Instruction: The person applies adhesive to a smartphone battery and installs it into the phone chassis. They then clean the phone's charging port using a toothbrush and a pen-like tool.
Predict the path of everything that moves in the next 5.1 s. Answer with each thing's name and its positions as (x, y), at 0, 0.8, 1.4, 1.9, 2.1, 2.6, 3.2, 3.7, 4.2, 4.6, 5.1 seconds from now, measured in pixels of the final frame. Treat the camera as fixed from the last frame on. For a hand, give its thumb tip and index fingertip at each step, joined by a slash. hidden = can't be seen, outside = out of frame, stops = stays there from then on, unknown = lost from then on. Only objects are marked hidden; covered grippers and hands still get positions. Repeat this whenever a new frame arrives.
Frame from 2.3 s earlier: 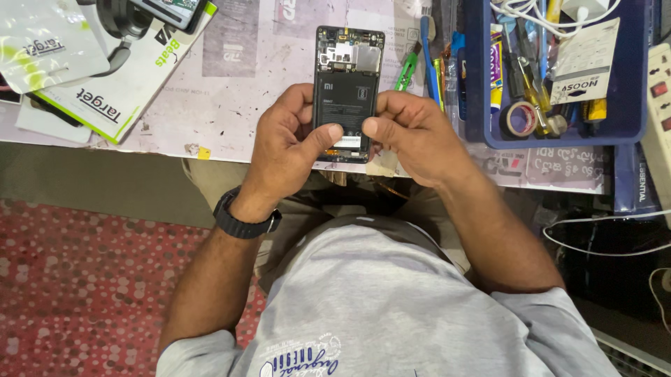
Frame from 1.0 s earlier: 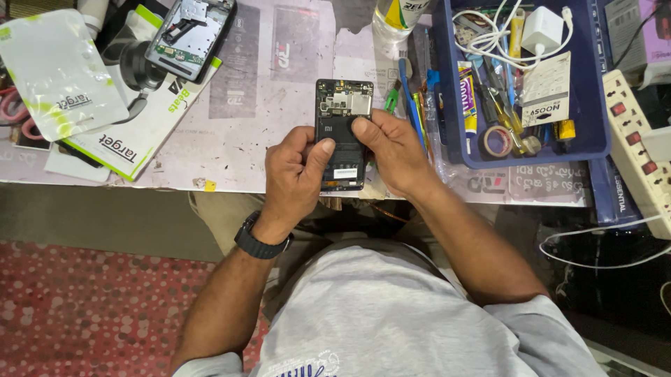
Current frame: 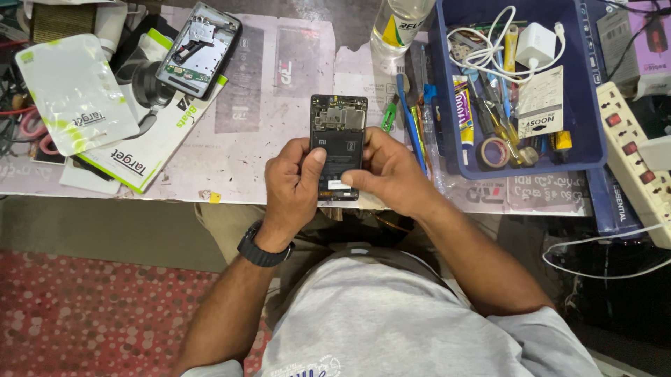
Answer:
opened black smartphone with exposed battery: (338, 147) (330, 140) (336, 143) (335, 144) (339, 144) (325, 134) stops
left hand: (322, 148)/(324, 150) (326, 158)/(321, 145) (332, 162)/(327, 146) (332, 160)/(325, 145) (334, 163)/(329, 146) (323, 147)/(315, 122) (321, 151)/(304, 128) stops
right hand: (352, 172)/(348, 154) (346, 144)/(340, 142) (344, 131)/(343, 121) (339, 122)/(338, 119) (360, 117)/(353, 120) (342, 113)/(340, 92) (347, 109)/(352, 92) (347, 109)/(357, 92) (348, 109)/(358, 92) (358, 102)/(358, 95) (359, 97)/(355, 95)

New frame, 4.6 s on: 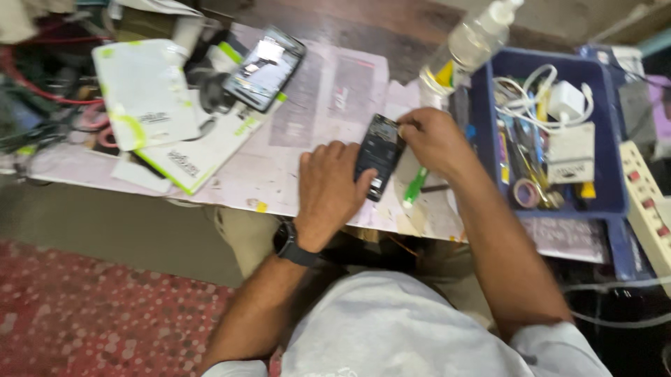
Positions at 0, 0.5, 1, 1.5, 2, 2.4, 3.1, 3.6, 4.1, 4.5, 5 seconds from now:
small black and silver motherboard cover: (267, 66) (267, 66) (267, 66) (267, 66) (276, 47) (294, 10) (382, 154) (377, 166) (367, 166) (367, 165) (364, 161)
left hand: (373, 175)/(358, 153) (372, 174)/(356, 151) (371, 172)/(355, 158) (370, 168)/(353, 158) (370, 170)/(355, 158) (370, 171)/(356, 152) (366, 170)/(375, 136) (364, 174)/(375, 142) (351, 171)/(369, 145) (349, 172)/(364, 145) (345, 169)/(358, 137)
right hand: (401, 131)/(400, 124) (403, 126)/(398, 124) (317, 64)/(317, 53) (298, 50)/(290, 34) (300, 46)/(292, 32) (305, 30)/(304, 13) (389, 179)/(403, 158) (391, 190)/(403, 175) (444, 174)/(437, 165) (463, 163)/(460, 157) (461, 161)/(458, 156)

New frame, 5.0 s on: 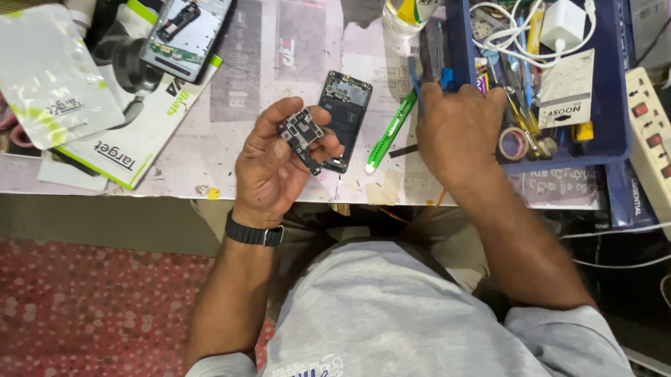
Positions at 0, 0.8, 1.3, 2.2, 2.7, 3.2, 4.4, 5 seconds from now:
small black and silver motherboard cover: (301, 133) (293, 137) (294, 138) (283, 148) (282, 146) (289, 149) (273, 155) (289, 142)
blue toothbrush: (415, 84) (314, 175) (304, 172) (313, 187) (312, 198) (318, 180) (446, 116) (406, 85)
left hand: (281, 145)/(295, 102) (244, 118)/(303, 107) (235, 127)/(304, 111) (227, 126)/(292, 126) (231, 128)/(293, 127) (237, 128)/(302, 121) (217, 125)/(286, 121) (235, 117)/(302, 112)
right hand: (431, 111)/(427, 104) (365, 206)/(352, 171) (347, 202)/(330, 171) (360, 215)/(339, 187) (365, 221)/(338, 194) (356, 207)/(334, 180) (428, 167)/(427, 129) (379, 122)/(391, 114)

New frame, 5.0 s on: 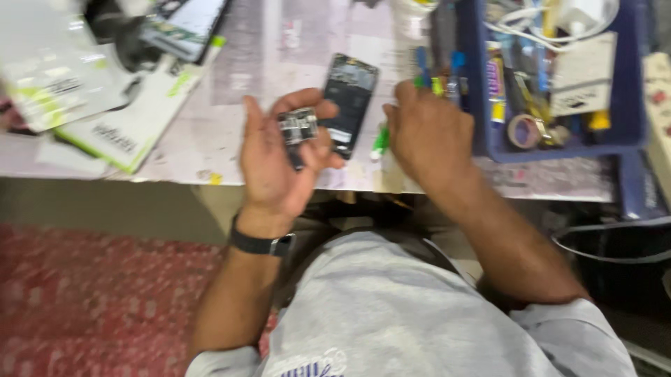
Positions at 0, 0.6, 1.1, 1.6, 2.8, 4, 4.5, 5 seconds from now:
small black and silver motherboard cover: (298, 129) (303, 130) (321, 127) (347, 142) (368, 161) stops
blue toothbrush: (423, 68) (407, 96) stops
green utility knife: (384, 138) (424, 118) (499, 150) (432, 225) (429, 215) stops
left hand: (242, 102)/(312, 97) (274, 107)/(321, 94) (290, 102)/(335, 98) (320, 106)/(366, 128) (357, 122)/(390, 150) stops
right hand: (392, 110)/(405, 102) (440, 100)/(423, 87) (483, 151)/(483, 132) (387, 226)/(391, 211) (385, 207)/(383, 197) (379, 204)/(379, 195) stops

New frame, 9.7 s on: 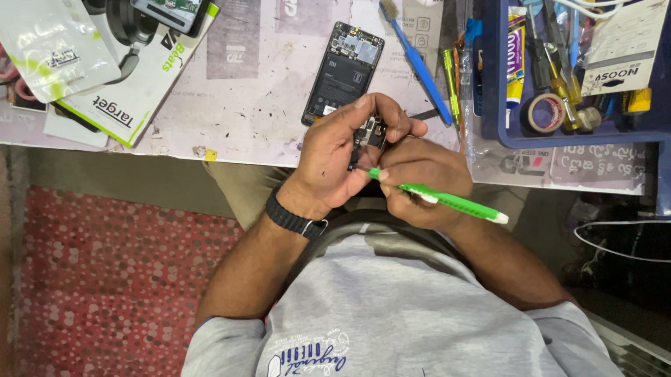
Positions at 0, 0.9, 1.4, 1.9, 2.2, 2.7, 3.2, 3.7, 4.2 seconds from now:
small black and silver motherboard cover: (368, 134) (367, 135) (369, 140) (353, 140) (342, 136) (340, 148) (346, 151) stops
green utility knife: (436, 196) (436, 198) (437, 205) (438, 210) (438, 225) (434, 215) (437, 212) (434, 214) (435, 208)
left hand: (359, 94)/(391, 127) (356, 94)/(388, 127) (351, 103)/(395, 133) (335, 105)/(373, 130) (313, 119)/(350, 113) (307, 118)/(351, 131) (323, 130)/(363, 136) (322, 127)/(362, 130) (320, 125)/(361, 131)
right hand: (384, 180)/(385, 173) (383, 179)/(387, 171) (385, 179)/(397, 167) (391, 176)/(404, 167) (398, 195)/(401, 177) (380, 188)/(387, 174) (381, 185)/(396, 172) stops

